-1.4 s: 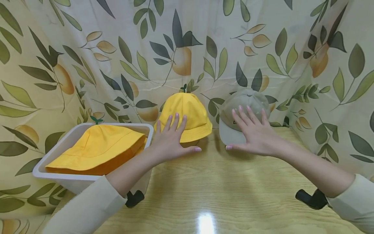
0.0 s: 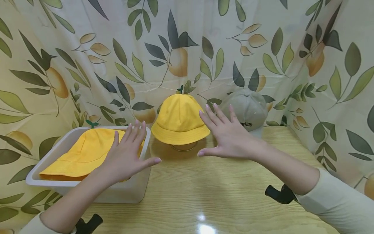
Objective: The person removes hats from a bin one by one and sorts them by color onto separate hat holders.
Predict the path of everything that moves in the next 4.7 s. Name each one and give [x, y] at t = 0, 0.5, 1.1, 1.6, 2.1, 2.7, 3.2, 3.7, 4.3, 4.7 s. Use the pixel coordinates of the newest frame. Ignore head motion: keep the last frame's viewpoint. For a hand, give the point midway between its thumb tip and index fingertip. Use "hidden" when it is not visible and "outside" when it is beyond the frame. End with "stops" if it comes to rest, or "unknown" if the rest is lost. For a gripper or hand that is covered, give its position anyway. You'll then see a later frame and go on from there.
white plastic bin: [92, 162] [92, 162] [92, 162] [92, 162] [92, 162] [92, 162] [97, 161] [96, 161] [100, 162] [103, 163]
right hand: [206, 132] [195, 132] [173, 136] [156, 144] [143, 155] [125, 173] [123, 173] [120, 177] [125, 180] [131, 181]

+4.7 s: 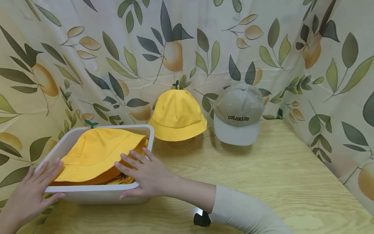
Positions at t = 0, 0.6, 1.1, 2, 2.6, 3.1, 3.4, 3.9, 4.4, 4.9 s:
white plastic bin: [98, 163] [102, 165] [107, 166] [118, 166] [127, 167] [136, 166] [138, 166] [142, 165] [149, 165] [158, 165]
left hand: [74, 178] [80, 181] [87, 182] [98, 182] [108, 182] [117, 181] [121, 181] [120, 178] [129, 179] [139, 180]
right hand: [127, 180] [136, 181] [143, 181] [157, 183] unknown

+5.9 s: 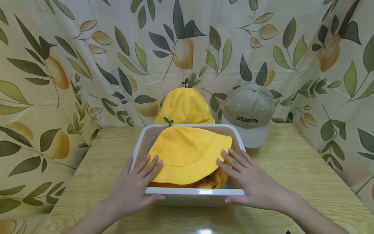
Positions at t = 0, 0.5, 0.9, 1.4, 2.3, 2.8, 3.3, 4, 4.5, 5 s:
white plastic bin: [190, 164] [201, 165] [210, 165] [216, 163] [220, 162] stops
yellow bucket hat with sprout: [185, 154] [185, 154] [185, 154] [185, 154] [185, 154] [185, 154] [209, 151] [211, 150] [210, 144] [210, 125]
left hand: [171, 178] [182, 177] [191, 178] [198, 177] [194, 161] [195, 132] [197, 131] [196, 134] [198, 123] [195, 103]
right hand: [227, 180] [237, 179] [248, 179] [255, 176] [257, 176] [258, 177] [258, 177] [258, 176] [261, 172] [263, 151]

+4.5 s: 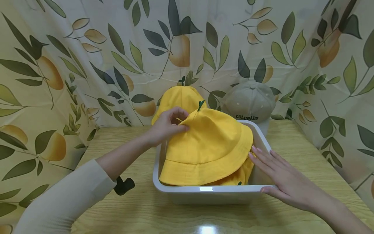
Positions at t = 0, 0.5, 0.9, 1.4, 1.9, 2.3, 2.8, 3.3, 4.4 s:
yellow bucket hat with sprout: [206, 146] [204, 129] [204, 126] [204, 127] [210, 124] [213, 101] [209, 84] [194, 60] [144, 28]
left hand: [195, 123] [191, 103] [185, 97] [180, 99] [178, 98] [210, 111] [181, 106] [157, 89] [106, 36]
right hand: [259, 171] [261, 150] [258, 126] [263, 115] [250, 91] [244, 76] [254, 56] [255, 49] [202, 47]

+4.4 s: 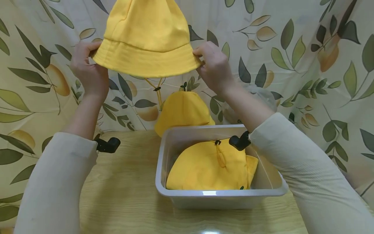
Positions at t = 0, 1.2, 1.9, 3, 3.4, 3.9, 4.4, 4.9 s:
yellow bucket hat with sprout: [147, 38] [176, 91] [181, 106] stops
left hand: [111, 45] [155, 102] [162, 122] [159, 121] [161, 118] [179, 132] [198, 142] [196, 152]
right hand: [203, 53] [221, 96] [220, 112] [224, 112] [232, 113] [242, 131] [260, 162] [260, 179]

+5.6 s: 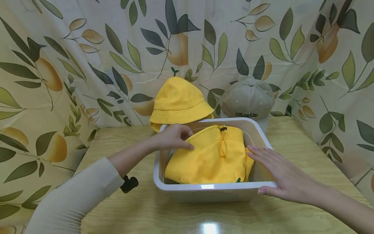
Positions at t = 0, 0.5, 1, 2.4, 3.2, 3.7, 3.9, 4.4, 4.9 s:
yellow bucket hat with sprout: [207, 156] [208, 145] [202, 143] [205, 150] [204, 119] [203, 113] [194, 131] [188, 127] [201, 112]
left hand: [199, 146] [199, 129] [199, 124] [185, 128] [181, 97] [176, 85] [177, 86] [177, 86] [171, 112]
right hand: [257, 172] [259, 148] [238, 114] [225, 141] [219, 144] [211, 145] [217, 121] [218, 100] [223, 74]

